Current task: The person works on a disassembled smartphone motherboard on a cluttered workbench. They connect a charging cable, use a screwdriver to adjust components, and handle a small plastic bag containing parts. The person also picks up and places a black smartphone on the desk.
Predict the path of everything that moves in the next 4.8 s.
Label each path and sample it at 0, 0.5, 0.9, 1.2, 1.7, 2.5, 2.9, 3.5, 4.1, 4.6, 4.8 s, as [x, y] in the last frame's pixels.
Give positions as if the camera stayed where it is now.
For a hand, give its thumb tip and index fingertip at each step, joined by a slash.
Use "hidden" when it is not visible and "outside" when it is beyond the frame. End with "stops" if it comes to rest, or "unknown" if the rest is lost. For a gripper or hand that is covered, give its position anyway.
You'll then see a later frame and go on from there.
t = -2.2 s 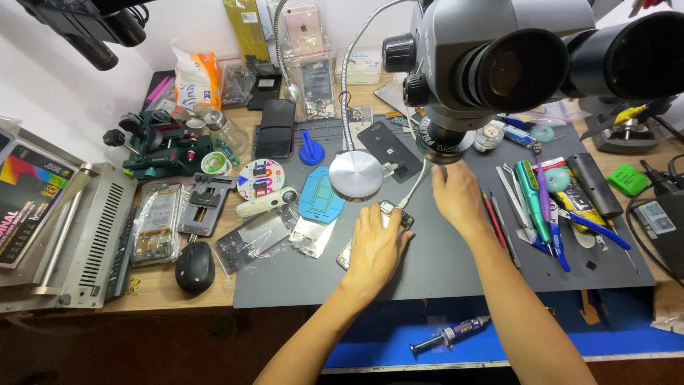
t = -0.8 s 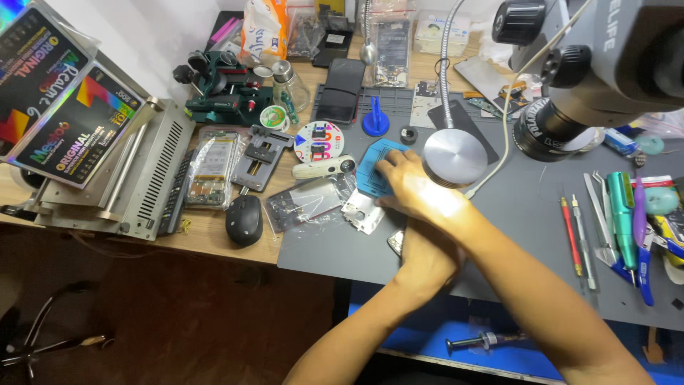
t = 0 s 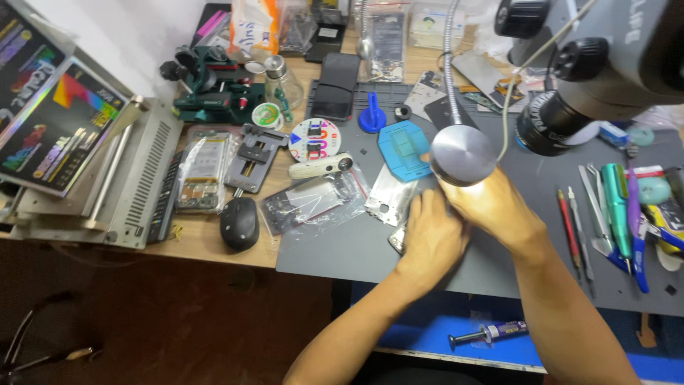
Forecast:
disassembled smartphone with exposed board: [422, 227] [439, 231] [419, 244] [405, 250] [415, 243] [427, 235] [427, 234] [427, 241] stops
white charging cable: [504, 137] [526, 174] [518, 172] [497, 171] [519, 178] [529, 185] [528, 184] [518, 163] [525, 260] outside [671, 148]
left hand: [474, 223]/[452, 214] [470, 240]/[469, 216] [449, 255]/[452, 231] [433, 262]/[436, 238] [450, 257]/[449, 234] [461, 250]/[462, 226] [459, 251]/[461, 228] [451, 260]/[462, 236] [460, 261]/[459, 235] [460, 257]/[457, 231] [446, 246]/[449, 225]
right hand: [428, 166]/[432, 161] [527, 158]/[534, 157] [522, 161]/[513, 162] [502, 175]/[497, 164] [482, 204]/[476, 197] [475, 227]/[466, 221] [474, 228]/[464, 220] [521, 189]/[541, 186] [605, 298]/[598, 287] outside outside

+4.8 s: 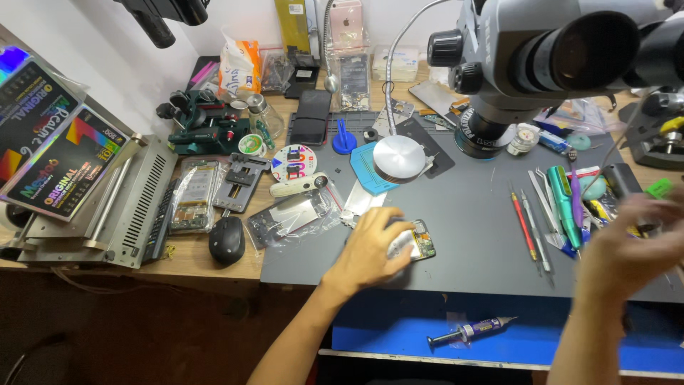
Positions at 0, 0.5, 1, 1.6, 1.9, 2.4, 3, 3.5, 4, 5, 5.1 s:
blue octagonal silicone pad: [371, 168] [367, 159] [484, 189] [491, 200] stops
silver metal shield plate: [362, 201] [362, 201] [362, 201] [362, 200] [373, 184] [426, 200] [456, 199] stops
white handheld magnifier: [299, 185] [301, 185] [278, 162] stops
clear zip bag with phone parts: [294, 217] [294, 217] [294, 217] [294, 217] [296, 212] [295, 214] [285, 220] [278, 214] [290, 217] stops
left hand: [411, 248]/[411, 229] [302, 197]/[301, 176] [280, 169]/[274, 152] [288, 182]/[287, 168] [307, 212]/[307, 198] [336, 200]/[337, 194] [330, 221]/[324, 211] [292, 203]/[292, 186] [366, 208]/[372, 202] [329, 175]/[328, 171] [331, 171]/[329, 166]
right hand: [635, 194]/[660, 189] [353, 178]/[378, 151] [469, 203]/[496, 182] [384, 177]/[392, 176] [405, 170]/[404, 172] [458, 210]/[457, 205] [377, 203]/[376, 201] [364, 192]/[370, 194] [410, 196]/[411, 195] [397, 190]/[398, 192] [390, 185]/[391, 185]

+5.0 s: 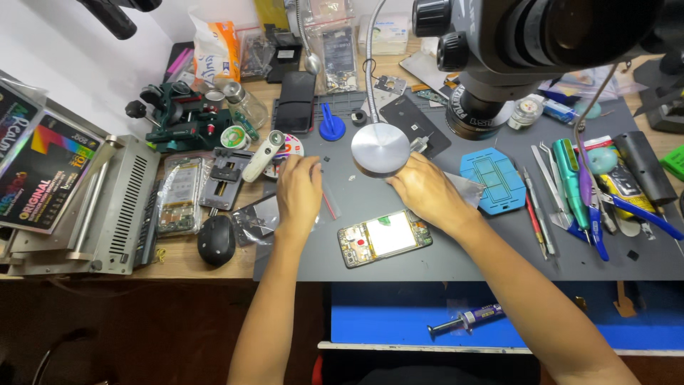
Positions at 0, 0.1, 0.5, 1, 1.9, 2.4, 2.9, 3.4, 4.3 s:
tiny black phone component: [326, 159] [326, 159] [365, 184] [426, 222] [443, 215] [437, 221] [431, 223] [423, 222] [426, 218]
left hand: [317, 164]/[316, 160] [321, 159]/[318, 154] [342, 165]/[340, 164] [425, 220]/[422, 209] [414, 226]/[421, 230] [416, 227]/[422, 226] [423, 225]/[424, 219] [423, 222]/[422, 218] [415, 224]/[420, 214]
right hand: [390, 177]/[391, 178] [381, 173]/[383, 172] [421, 174]/[417, 169] [434, 222]/[432, 217] [452, 215]/[447, 217] [448, 220]/[444, 221] [440, 222]/[434, 225] [427, 225]/[430, 221] [436, 221]/[435, 222]

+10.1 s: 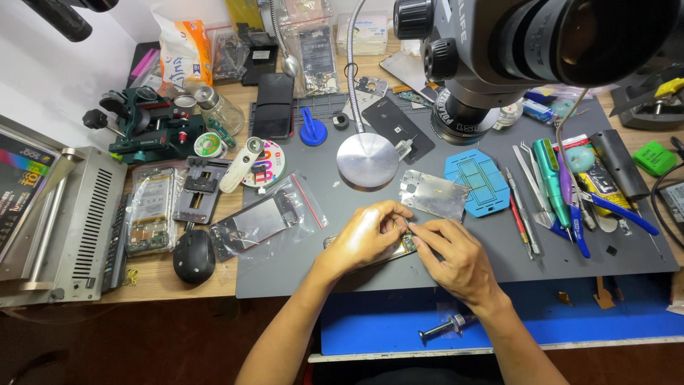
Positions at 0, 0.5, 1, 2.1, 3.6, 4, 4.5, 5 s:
left hand: [403, 233]/[409, 219] [385, 210]/[396, 199] [420, 263]/[410, 234] [421, 260]/[412, 231] [385, 203]/[386, 200] [401, 212]/[397, 211] [410, 242]/[414, 236] [371, 229]/[372, 216]
right hand: [414, 237]/[410, 231] [439, 233]/[433, 223] [432, 234]/[424, 226] [429, 237]/[419, 232] [438, 249]/[412, 231] [436, 252]/[412, 231] [436, 240]/[423, 232] [426, 255]/[433, 227]

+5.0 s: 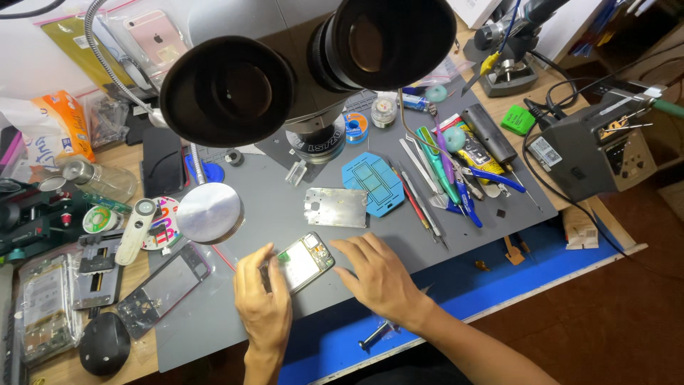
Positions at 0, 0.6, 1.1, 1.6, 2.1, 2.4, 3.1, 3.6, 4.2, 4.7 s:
gray precision screwdriver: hidden hidden hidden [498, 149] [370, 274] [355, 273] [347, 262] [328, 238] [322, 236] [322, 234]
purple toothbrush: [444, 153] [444, 153] [424, 153] [418, 152] stops
left hand: [272, 261]/[270, 249] [324, 254]/[321, 245] [322, 263]/[319, 253] [314, 278]/[308, 268] [325, 293]/[318, 280] [311, 293]/[303, 283] [303, 288]/[297, 282] [304, 277]/[282, 249] [316, 270]/[311, 250] [308, 263]/[302, 252]
right hand: [336, 269]/[333, 242] [456, 155]/[458, 168] [442, 160]/[456, 172] [482, 156]/[495, 148] [365, 285]/[359, 274] [354, 285]/[347, 272] [342, 273]/[341, 259] [326, 251]/[344, 221] [326, 244]/[327, 220] [326, 243]/[328, 216]

